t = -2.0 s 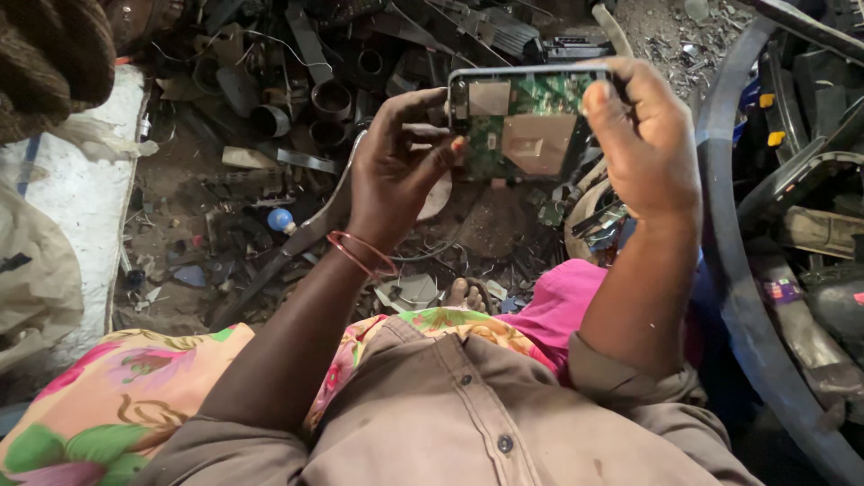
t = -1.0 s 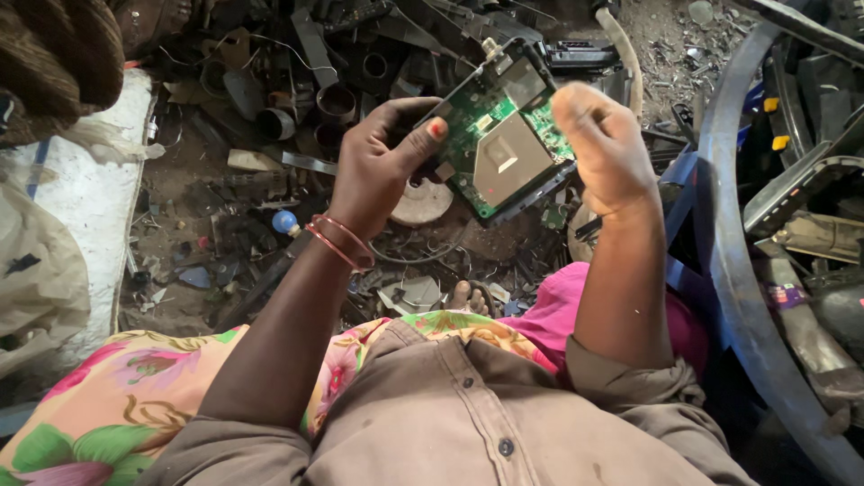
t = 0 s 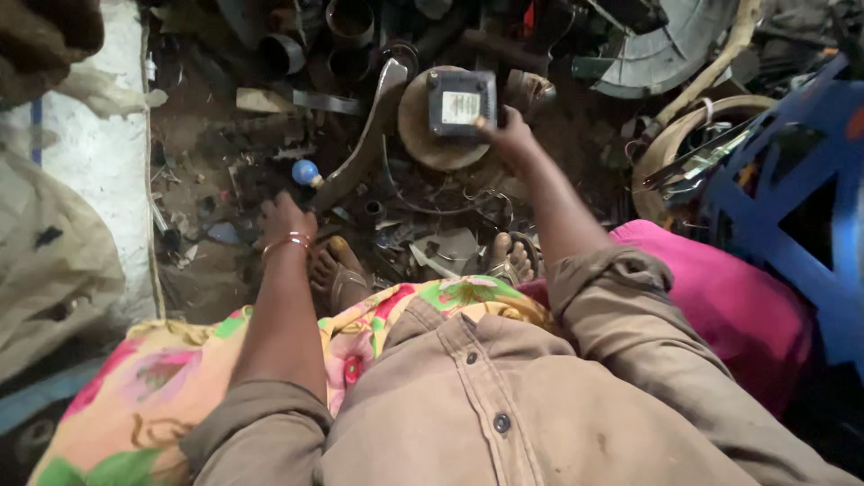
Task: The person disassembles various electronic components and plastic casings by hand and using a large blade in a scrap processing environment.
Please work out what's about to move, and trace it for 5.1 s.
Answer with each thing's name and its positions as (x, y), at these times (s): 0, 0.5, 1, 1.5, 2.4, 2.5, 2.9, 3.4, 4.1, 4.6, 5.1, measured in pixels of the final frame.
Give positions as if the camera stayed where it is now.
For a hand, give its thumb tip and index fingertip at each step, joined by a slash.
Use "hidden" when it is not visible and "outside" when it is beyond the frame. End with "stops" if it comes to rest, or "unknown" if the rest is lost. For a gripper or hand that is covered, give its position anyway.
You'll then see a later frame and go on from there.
black plastic casing with green circuit board: (462, 103) (468, 83) (491, 91) (523, 34) stops
large curved machete blade: (362, 151) (359, 155) (368, 137) (388, 152) (390, 59) (380, 16) (435, 91) (420, 61) (407, 87) outside (395, 85)
left hand: (312, 217)/(287, 203) (311, 235)/(296, 220) (327, 211)/(308, 203) (350, 223)/(324, 231) (379, 166)/(360, 167) (388, 132)/(372, 130) (405, 179)/(389, 184) (405, 161)/(388, 169) (395, 164)/(376, 174) (409, 60)/(405, 67) (385, 160)/(365, 180)
right hand: (487, 107)/(491, 108) (474, 146)/(492, 102) (472, 140)/(492, 104) (476, 166)/(479, 112) (456, 150)/(471, 117) (459, 146)/(476, 118) (495, 104)/(521, 92) (488, 103)/(508, 95) (479, 109)/(504, 96) (478, 101)/(502, 88) (474, 98)/(496, 91)

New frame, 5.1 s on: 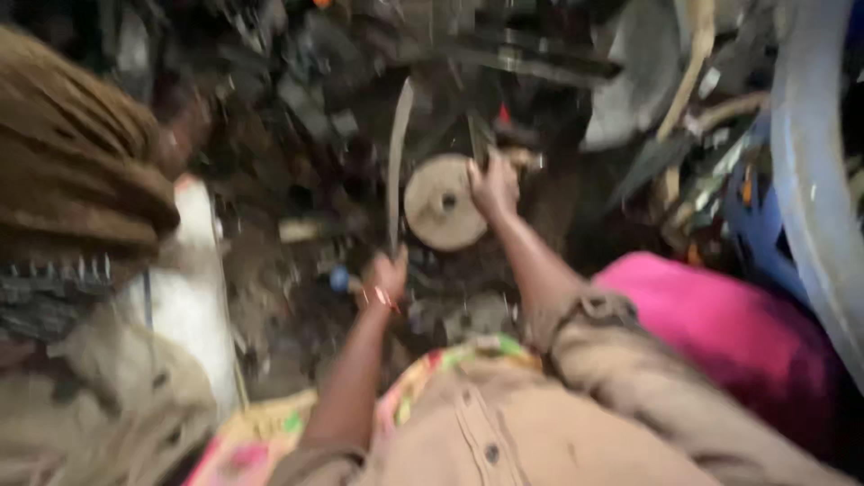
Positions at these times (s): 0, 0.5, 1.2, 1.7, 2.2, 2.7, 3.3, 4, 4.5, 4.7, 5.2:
black plastic casing with green circuit board: (462, 122) (462, 122) (462, 122) (368, 142) (183, 379) outside hidden hidden outside outside outside
large curved machete blade: (396, 175) (380, 186) (380, 221) (403, 267) stops
left hand: (402, 241)/(391, 262) (392, 254)/(383, 272) (416, 292)/(408, 296) (395, 255)/(391, 255) (245, 259)/(208, 215) (313, 304)/(291, 288) (203, 306)/(146, 310) (240, 334)/(174, 355) (267, 351)/(253, 341) (229, 345)/(201, 332) (231, 353)/(194, 331)
right hand: (470, 164)/(490, 150) (473, 160)/(493, 144) (455, 122)/(491, 88) (404, 159)/(390, 137) (307, 227)/(277, 197) (385, 265)/(354, 234) (360, 280)/(359, 245) (403, 294)/(399, 220) (403, 234)/(384, 176) (399, 248)/(375, 191) (402, 235)/(382, 206)

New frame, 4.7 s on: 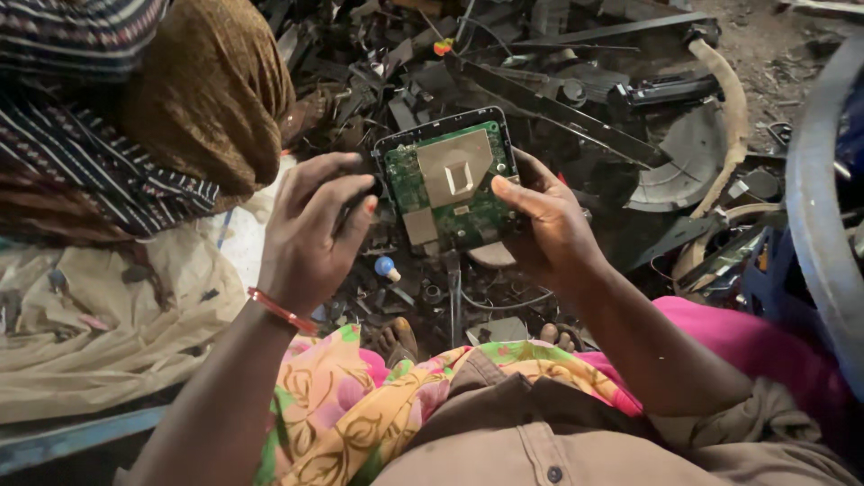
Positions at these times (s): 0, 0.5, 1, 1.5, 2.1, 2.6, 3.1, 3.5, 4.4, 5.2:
black plastic casing with green circuit board: (448, 182) (447, 198) (445, 209) (444, 217) (445, 213) (441, 232) (426, 230) (420, 236) (426, 246) (471, 201)
left hand: (369, 204)/(365, 181) (375, 203)/(365, 175) (381, 215)/(373, 195) (376, 216)/(368, 185) (377, 224)/(377, 206) (383, 240)/(380, 222) (365, 214)/(362, 199) (372, 219)/(369, 206) (367, 217)/(363, 201) (404, 263)/(402, 235)
right hand: (500, 181)/(488, 148) (498, 181)/(485, 165) (479, 194)/(476, 164) (477, 188)/(463, 187) (484, 185)/(470, 185) (511, 170)/(456, 199) (508, 175)/(445, 198) (497, 177)/(438, 196) (483, 180)/(446, 190) (534, 155)/(479, 160)

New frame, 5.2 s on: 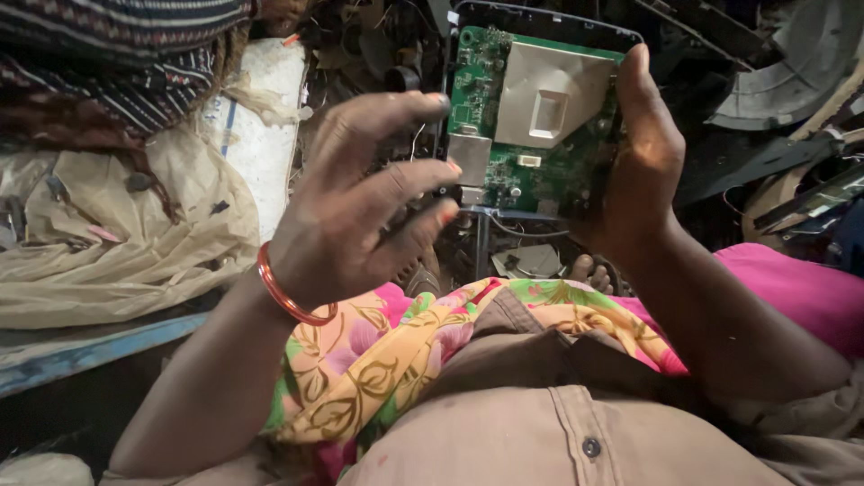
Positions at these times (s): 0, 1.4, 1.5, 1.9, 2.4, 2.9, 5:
black plastic casing with green circuit board: (537, 119) (496, 155) (499, 156) (499, 164) (500, 159) (479, 158) (495, 142)
left hand: (446, 203)/(446, 167) (459, 173)/(459, 93) (456, 185)/(465, 94) (471, 186)/(463, 106) (462, 190)/(471, 101) (468, 205)/(463, 113) (75, 231)/(77, 231)
right hand: (647, 54)/(560, 59) (599, 108)/(520, 113) (587, 123)/(529, 133) (582, 125)/(523, 116) (585, 103)/(521, 99) (518, 134)/(485, 137) (536, 123)/(508, 122)

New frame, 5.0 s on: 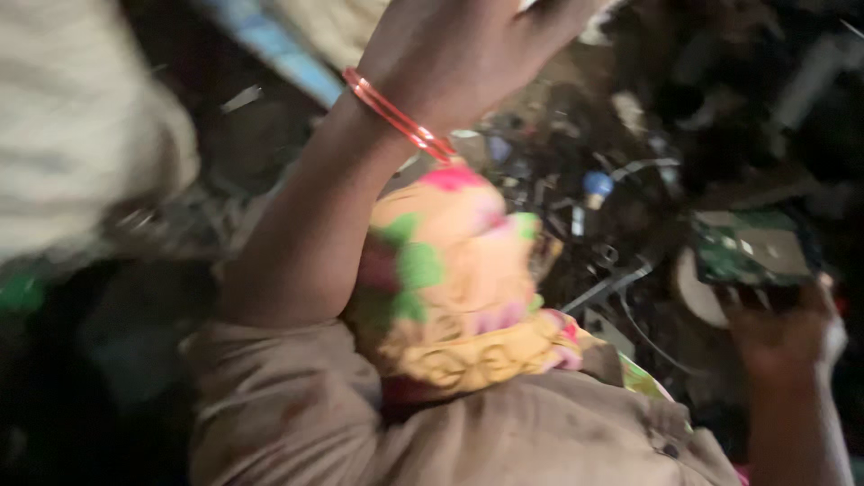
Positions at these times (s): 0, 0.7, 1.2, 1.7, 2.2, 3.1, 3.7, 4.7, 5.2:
black plastic casing with green circuit board: (753, 248) (756, 265) (818, 304) outside outside outside (852, 332) (807, 366) (785, 346)
left hand: (535, 8)/(511, 4) (403, 252)/(396, 247) (445, 206)/(445, 200) (513, 247)/(510, 236) (590, 272)/(603, 244) (829, 344)/outside (753, 241)/(759, 202) (699, 298)/(703, 259) (672, 293)/(680, 255)
right hand: (819, 276)/(784, 246) (813, 227)/(791, 220) outside outside outside outside outside (818, 386)/(812, 379) (785, 368)/(789, 363)

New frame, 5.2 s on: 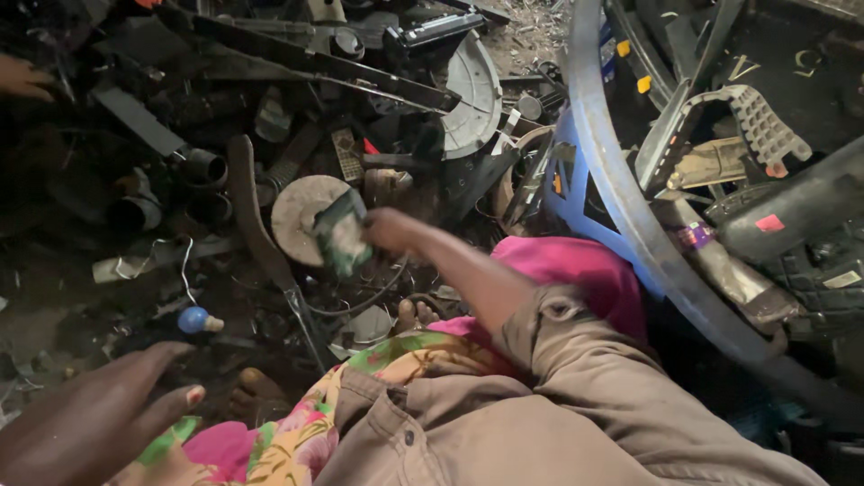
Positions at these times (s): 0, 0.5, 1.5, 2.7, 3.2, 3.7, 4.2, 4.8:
black plastic casing with green circuit board: (343, 232) (434, 36) hidden hidden hidden hidden hidden hidden
small rusty cylindrical motor: (387, 185) (387, 185) (387, 185) (380, 193) (383, 218) (387, 245) stops
dark grey angular plastic piece: hidden hidden hidden hidden (403, 159) (402, 161) (395, 126) hidden
left hand: (196, 394)/(177, 355) (199, 394)/(174, 363) (116, 474)/(98, 424) outside/(110, 466) outside/(106, 454) outside/(108, 457) outside/(103, 455) outside
right hand: (359, 239)/(359, 231) (455, 60)/(445, 64) (336, 273)/(334, 262) (367, 214)/(383, 164) (387, 217)/(385, 204) (389, 193)/(419, 183) (382, 157)/(398, 140) (379, 140)/(397, 100)

